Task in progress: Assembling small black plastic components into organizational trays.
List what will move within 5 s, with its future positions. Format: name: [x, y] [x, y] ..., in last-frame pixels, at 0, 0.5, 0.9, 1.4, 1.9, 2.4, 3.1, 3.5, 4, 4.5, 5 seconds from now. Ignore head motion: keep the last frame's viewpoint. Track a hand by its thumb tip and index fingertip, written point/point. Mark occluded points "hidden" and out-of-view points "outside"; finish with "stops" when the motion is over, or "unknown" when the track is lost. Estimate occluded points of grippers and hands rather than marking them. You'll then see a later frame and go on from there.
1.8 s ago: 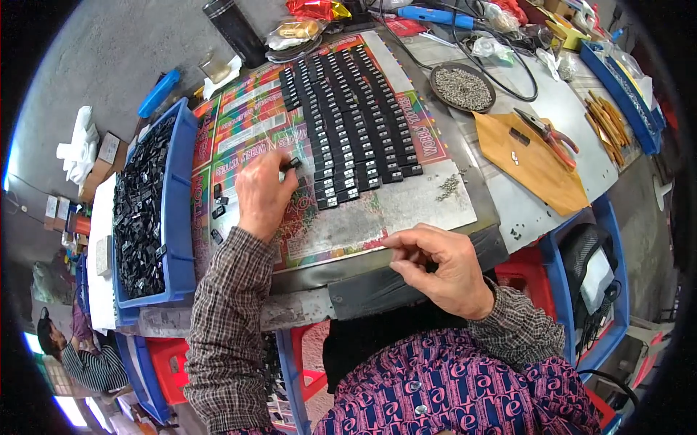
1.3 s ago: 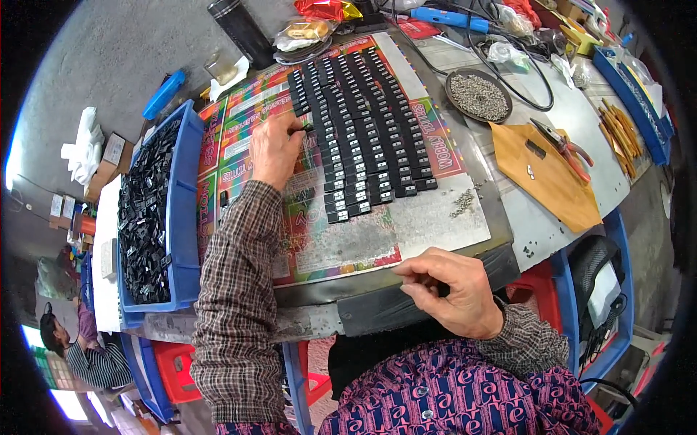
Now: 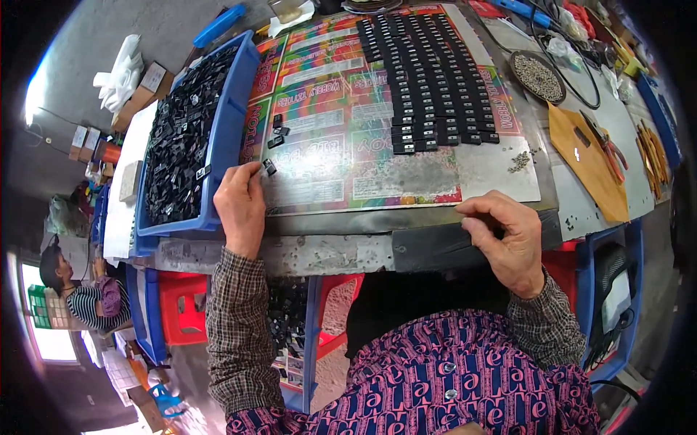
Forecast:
small black plastic component: [269, 166] [272, 162] [279, 171] [367, 202] [403, 211] [430, 222] [476, 243] [474, 242] [475, 240] [465, 232] [474, 239]
tiny silver metal clip: hidden hidden hidden hidden hidden [572, 150] [475, 238] [471, 238] [472, 236] [465, 230] hidden
left hand: [253, 175]/[256, 166] [274, 164]/[268, 159] [267, 176]/[267, 167] [349, 205]/[350, 198] [381, 217]/[381, 208] [410, 230]/[411, 216] [466, 251]/[465, 235] [466, 250]/[466, 234] [467, 247]/[468, 233] [458, 238]/[458, 228] [459, 239]/[461, 234]
right hand: [467, 223]/[464, 211] [466, 221]/[464, 209] [540, 185]/[538, 176] [578, 151]/[578, 144] [574, 146]/[575, 143] [575, 153]/[573, 153] [481, 238]/[481, 234] [478, 238]/[477, 234] [478, 235]/[478, 231] [478, 240]/[478, 228] [477, 244]/[472, 224]

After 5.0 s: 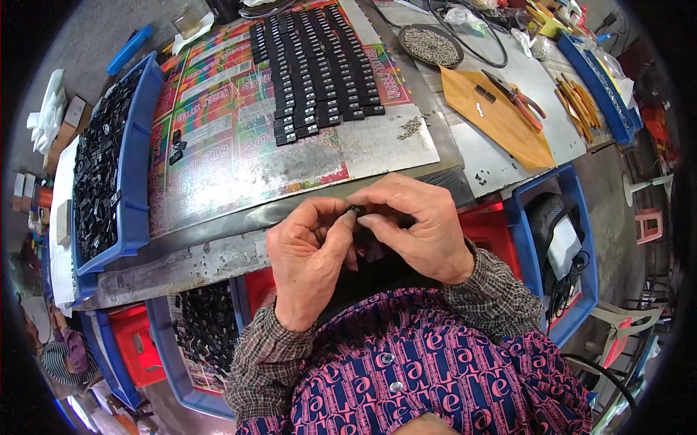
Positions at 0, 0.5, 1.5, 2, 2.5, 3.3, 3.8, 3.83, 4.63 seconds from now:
small black plastic component: [356, 211] [359, 211] [356, 208] [316, 181] [255, 94] [260, 65] stops
small black plastic component: [175, 158] [175, 158] [175, 158] [175, 158] [175, 158] [175, 158] [175, 158] [175, 158] [203, 178]
left hand: [348, 216]/[351, 210] [347, 213]/[353, 211] [348, 215]/[345, 204] [309, 198]/[305, 177] [253, 101]/[248, 96] [240, 74]/[239, 67] [163, 162]/[164, 154] [162, 164]/[163, 155] [196, 194]/[192, 182]
right hand: [370, 218]/[358, 197] [365, 218]/[356, 202] [368, 217]/[357, 197] [361, 197]/[351, 175] [361, 197]/[353, 177] [361, 203]/[353, 189] [362, 198]/[357, 188] stops

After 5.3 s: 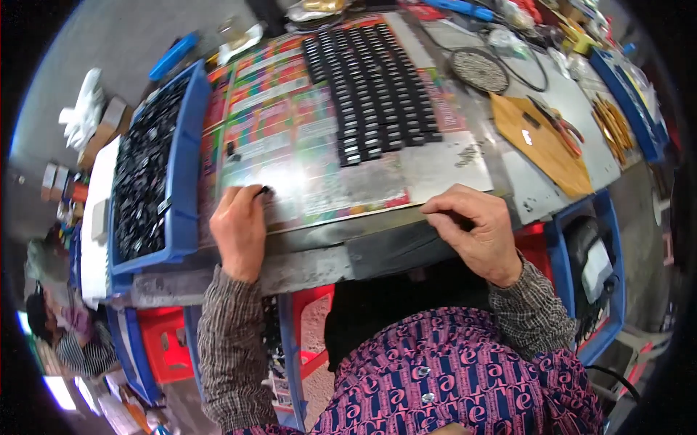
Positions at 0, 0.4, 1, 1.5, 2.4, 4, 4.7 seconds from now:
small black plastic component: [264, 191] [291, 209] [351, 222] [365, 226] [436, 236] [428, 234] [428, 238]
tiny silver metal clip: hidden hidden hidden [516, 133] [466, 208] [428, 233] hidden
left hand: [256, 197]/[256, 188] [278, 217]/[280, 210] [332, 231]/[334, 223] [347, 234]/[348, 226] [419, 246]/[418, 229] [419, 241]/[418, 232] [413, 238]/[413, 235]
right hand: [435, 216]/[432, 209] [523, 147]/[521, 140] [522, 132]/[523, 127] [521, 131]/[523, 127] [471, 209]/[471, 205] [437, 236]/[436, 227] [431, 243]/[422, 225]

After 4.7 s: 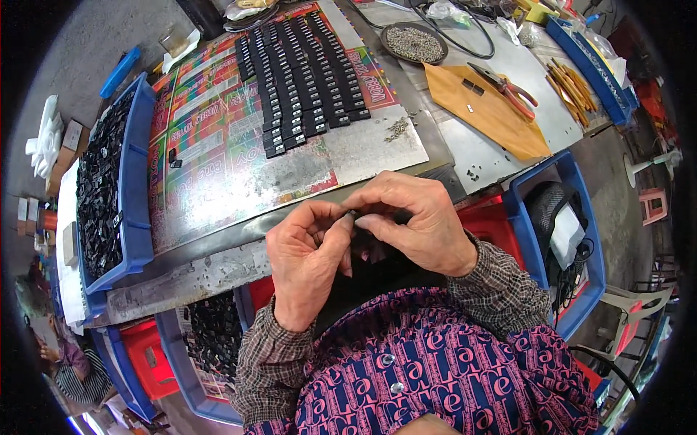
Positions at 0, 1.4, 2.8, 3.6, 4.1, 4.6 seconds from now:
small black plastic component: [352, 214] [246, 98] [249, 84] stops
small black plastic component: [172, 156] [172, 156] [174, 154] [230, 177] [225, 183] [247, 203]
small black plastic component: [176, 164] [176, 164] [176, 164] [236, 187] [229, 190] [229, 190]
left hand: [345, 217]/[346, 214] [245, 106]/[240, 100] [171, 167]/[172, 153] [226, 188]/[218, 173] [227, 194]/[221, 174] [243, 213]/[237, 198]
right hand: [365, 221]/[351, 202] [363, 191]/[355, 176] [365, 188]/[358, 179] stops

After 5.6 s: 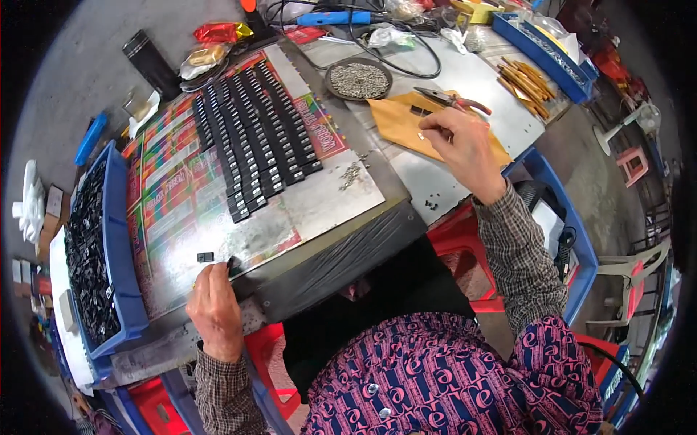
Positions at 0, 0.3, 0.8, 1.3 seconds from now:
right hand: [428, 133]/[425, 127] [428, 133]/[425, 126] [418, 129]/[419, 123] [418, 139]/[418, 139]

